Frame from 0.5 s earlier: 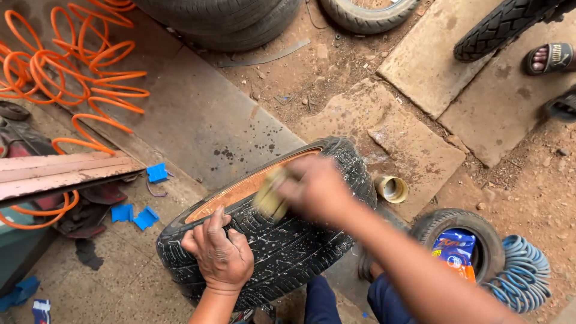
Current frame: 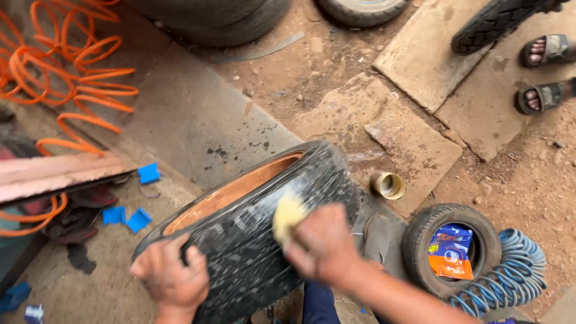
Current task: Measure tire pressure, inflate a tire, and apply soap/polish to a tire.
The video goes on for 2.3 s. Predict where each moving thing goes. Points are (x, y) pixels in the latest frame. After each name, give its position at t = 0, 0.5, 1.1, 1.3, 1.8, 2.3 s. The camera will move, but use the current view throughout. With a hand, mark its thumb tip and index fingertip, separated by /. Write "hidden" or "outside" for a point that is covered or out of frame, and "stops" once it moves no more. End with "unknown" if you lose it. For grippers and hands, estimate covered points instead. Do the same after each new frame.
black car tire with orange rim: (250, 234) (248, 227) (256, 228) (258, 227) (274, 222) (283, 215)
yellow sponge: (289, 216) (326, 148) (333, 149) (305, 236) (355, 177) (348, 186)
left hand: (193, 251)/(186, 235) (240, 208)/(227, 216) (236, 216)/(228, 227) (239, 215)/(229, 225) (234, 209)/(226, 216) (245, 198)/(234, 194)
right hand: (294, 229)/(302, 227) (318, 150)/(326, 155) (330, 149)/(335, 153) (316, 240)/(323, 232) (356, 187)/(359, 185) (356, 189)/(353, 190)

